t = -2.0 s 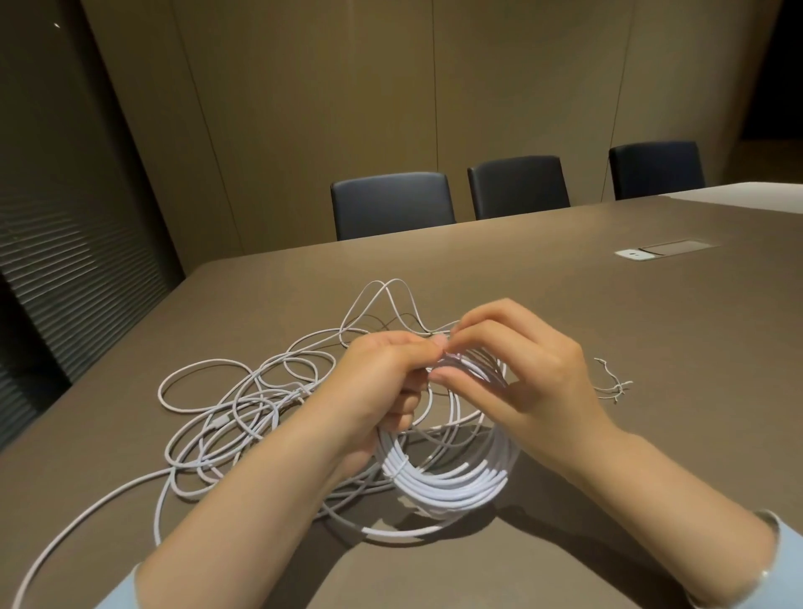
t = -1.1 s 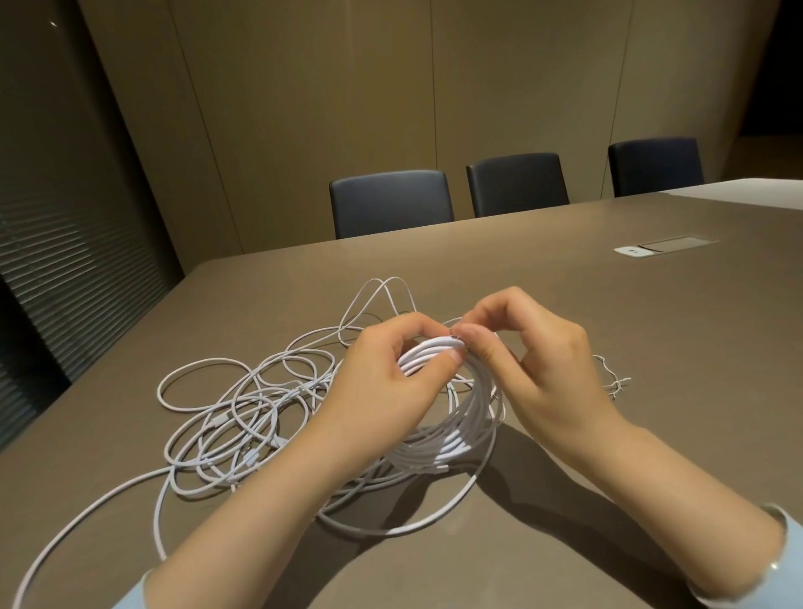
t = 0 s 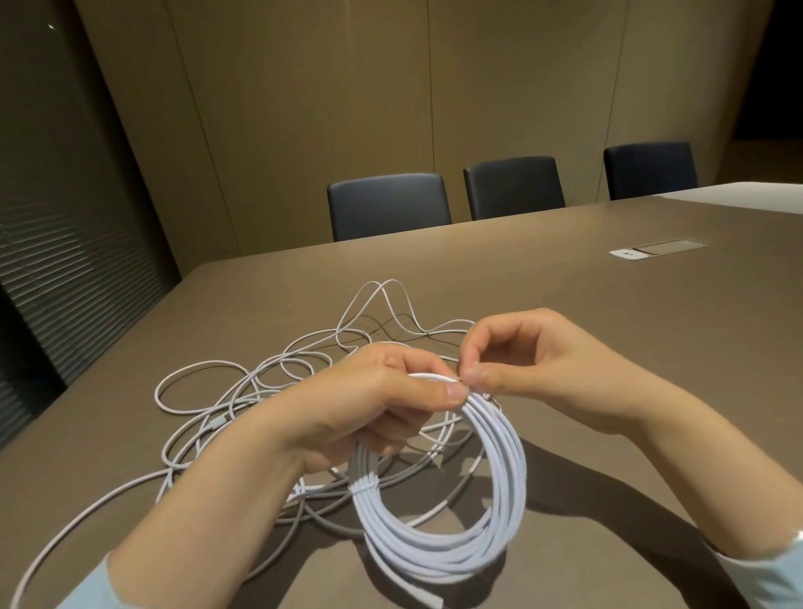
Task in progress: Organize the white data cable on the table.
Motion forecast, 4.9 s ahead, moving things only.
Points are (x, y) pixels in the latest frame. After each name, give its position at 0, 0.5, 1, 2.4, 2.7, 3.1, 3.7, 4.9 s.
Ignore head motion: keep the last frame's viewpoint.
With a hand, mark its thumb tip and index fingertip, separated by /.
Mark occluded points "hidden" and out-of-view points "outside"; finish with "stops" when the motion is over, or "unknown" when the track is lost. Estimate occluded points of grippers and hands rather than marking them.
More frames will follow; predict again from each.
coiled white cable with ties: (439, 483) (448, 421) (439, 418) (422, 376) (391, 337) (471, 331) (561, 307) (548, 313)
long loose white data cable: (251, 402) (251, 402) (251, 402) (251, 402) (251, 402) (251, 402) (251, 402) (233, 485)
left hand: (471, 403)/(458, 403) (459, 354)/(450, 335) (457, 343)/(451, 345) (396, 308)/(411, 320) (343, 301)/(359, 308) (430, 308)/(432, 310) (491, 308)/(483, 302) (202, 463)/(203, 469)
right hand: (464, 380)/(461, 379) (456, 340)/(474, 358) (466, 326)/(454, 336) (434, 340)/(433, 355) (447, 320)/(423, 370) (487, 336)/(490, 330) (580, 315)/(582, 313) (311, 415)/(300, 408)

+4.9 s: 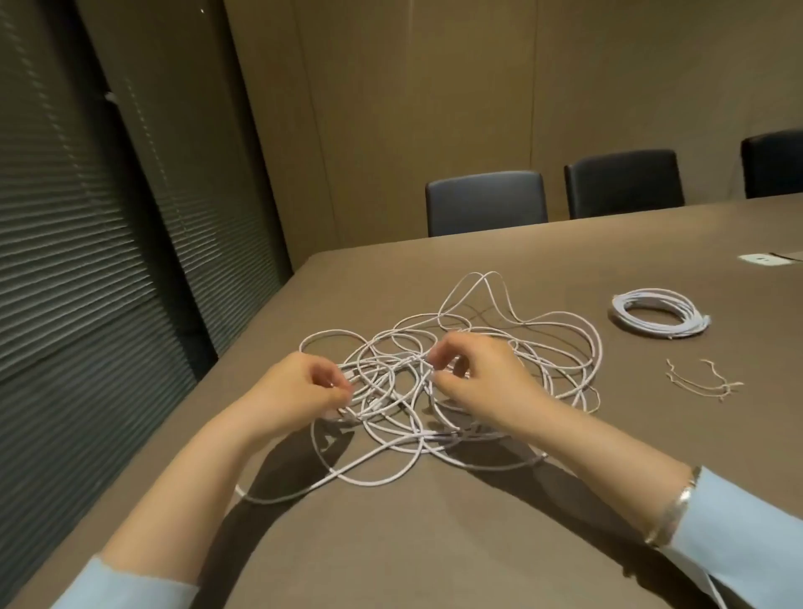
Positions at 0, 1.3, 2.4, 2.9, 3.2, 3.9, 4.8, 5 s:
long loose white data cable: (414, 389) (405, 388) (414, 376) (414, 353) (419, 343) (410, 329) (420, 332) (404, 312)
left hand: (352, 396)/(353, 401) (280, 355)/(282, 363) (380, 285)/(395, 298) (312, 247)/(330, 267) (342, 251)/(361, 257) (352, 241)/(368, 241) (348, 296)/(347, 294) (350, 246)/(373, 257)
right hand: (434, 372)/(426, 365) (472, 307)/(469, 331) (405, 344)/(411, 303) (460, 261)/(460, 263) (474, 190)/(477, 201) (405, 251)/(385, 254) (443, 245)/(437, 253) (429, 249)/(424, 251)

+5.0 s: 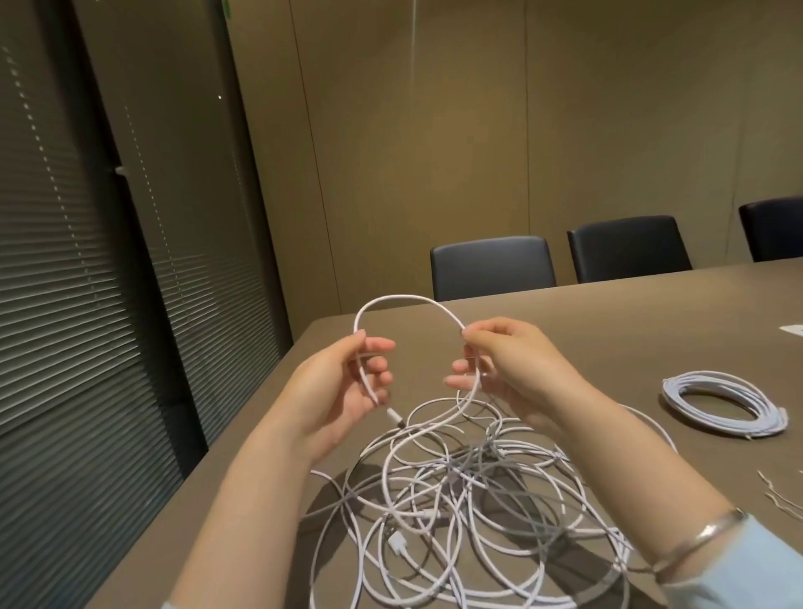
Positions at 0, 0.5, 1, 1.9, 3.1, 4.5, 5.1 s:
long loose white data cable: (439, 427) (429, 396) (406, 362) (399, 371) (369, 364) (300, 357) (389, 347)
left hand: (367, 335)/(394, 350) (438, 412)/(436, 410) (409, 375)/(414, 370) (362, 321)/(372, 334) (327, 312)/(339, 333) (228, 311)/(231, 336) (371, 304)/(374, 338)
right hand: (461, 338)/(454, 341) (457, 322)/(454, 323) (420, 355)/(414, 365) (414, 415)/(398, 356) (461, 294)/(430, 308) (530, 343)/(524, 368) (362, 377)/(355, 376)

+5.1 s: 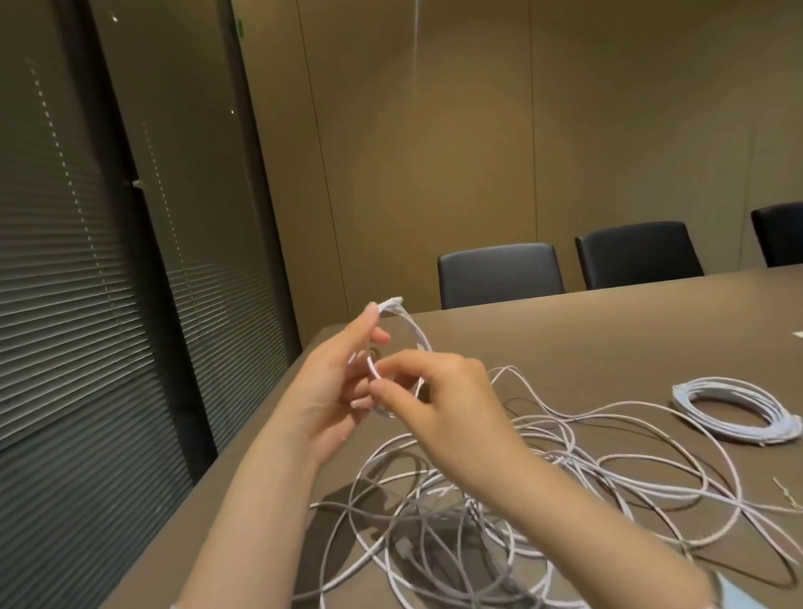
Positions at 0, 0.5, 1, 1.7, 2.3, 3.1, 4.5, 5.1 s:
long loose white data cable: (395, 352) (345, 357) (292, 347) (362, 355) (397, 356) (417, 355) (311, 356) (289, 362)
left hand: (378, 309)/(381, 343) (290, 322)/(294, 343) (226, 322)/(224, 345) (316, 310)/(325, 342) (359, 306)/(379, 333) (374, 301)/(392, 339) (252, 324)/(259, 346) (230, 327)/(238, 350)
right hand: (369, 380)/(362, 380) (425, 419)/(469, 434) (540, 346)/(570, 371) (465, 311)/(456, 379) (371, 442)/(384, 473) (464, 293)/(444, 318) (458, 473)/(470, 474) (509, 332)/(524, 362)

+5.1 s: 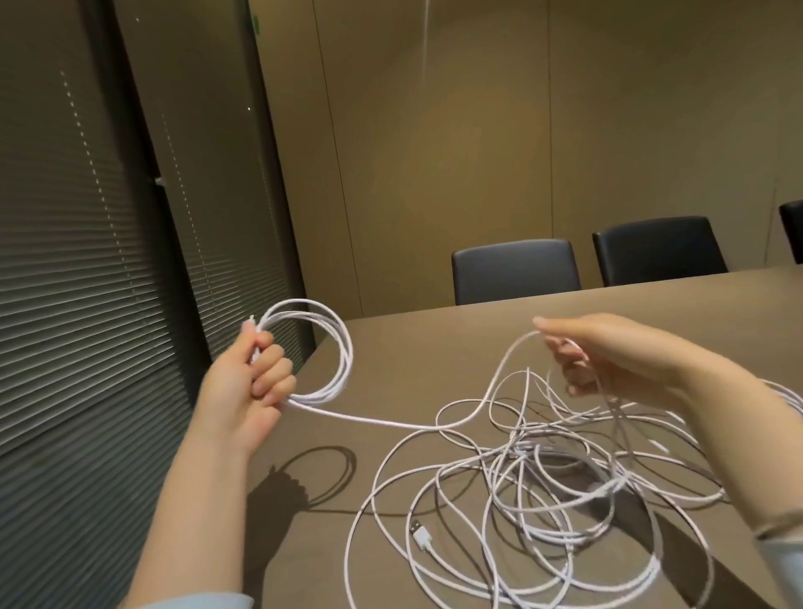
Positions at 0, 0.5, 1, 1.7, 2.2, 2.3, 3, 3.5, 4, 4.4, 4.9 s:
long loose white data cable: (311, 355) (421, 352) (393, 346) (296, 341) (303, 340) (313, 339) (289, 334) (284, 345) (407, 345) (392, 340) (354, 324)
left hand: (254, 321)/(262, 344) (378, 295)/(392, 341) (346, 296)/(339, 345) (228, 318)/(237, 352) (241, 318)/(249, 350) (251, 314)/(258, 350) (225, 317)/(232, 347) (220, 319)/(230, 352) (381, 285)/(388, 333) (372, 297)/(384, 332) (300, 291)/(314, 328)
right hand: (528, 329)/(543, 358) (420, 352)/(405, 355) (427, 347)/(431, 348) (567, 354)/(590, 382) (531, 362)/(540, 365) (480, 362)/(480, 351) (491, 404)/(516, 416) (522, 375)/(515, 391) (420, 351)/(416, 358) (414, 388)/(425, 358) (423, 401)/(434, 417)

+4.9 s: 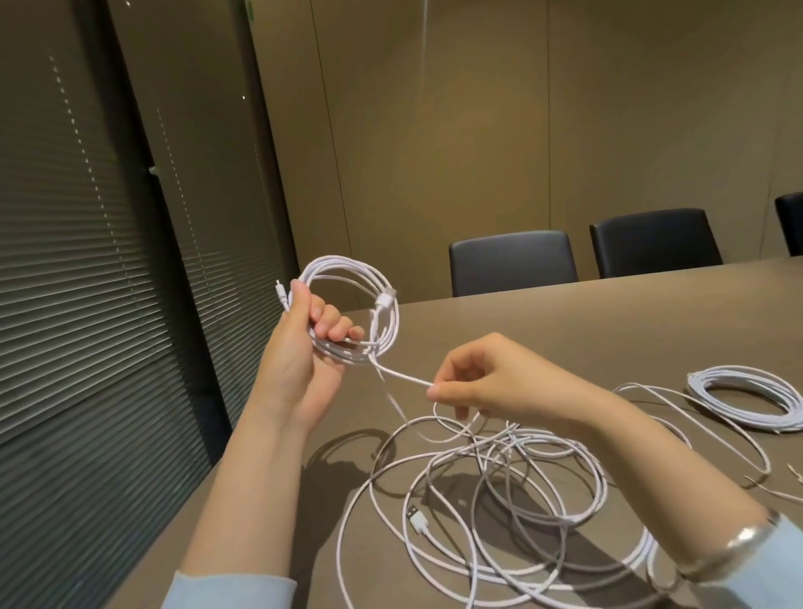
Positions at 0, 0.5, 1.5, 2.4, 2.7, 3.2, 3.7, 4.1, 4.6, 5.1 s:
long loose white data cable: (351, 311) (311, 313) (333, 310) (291, 319) (285, 321) (300, 322) (381, 353) (408, 339) (379, 341) (380, 333)
left hand: (297, 279)/(311, 315) (252, 284)/(269, 320) (280, 278)/(295, 316) (233, 293)/(251, 326) (226, 296)/(246, 327) (244, 299)/(242, 332) (355, 301)/(338, 337) (398, 296)/(403, 336) (353, 294)/(367, 325) (366, 294)/(376, 328)
right hand: (419, 387)/(431, 404) (473, 366)/(494, 391) (398, 403)/(395, 412) (457, 442)/(446, 427) (489, 429)/(476, 422) (515, 397)/(547, 411) (477, 347)/(493, 338) (415, 346)/(401, 355) (399, 451)/(449, 436) (422, 394)/(403, 383)

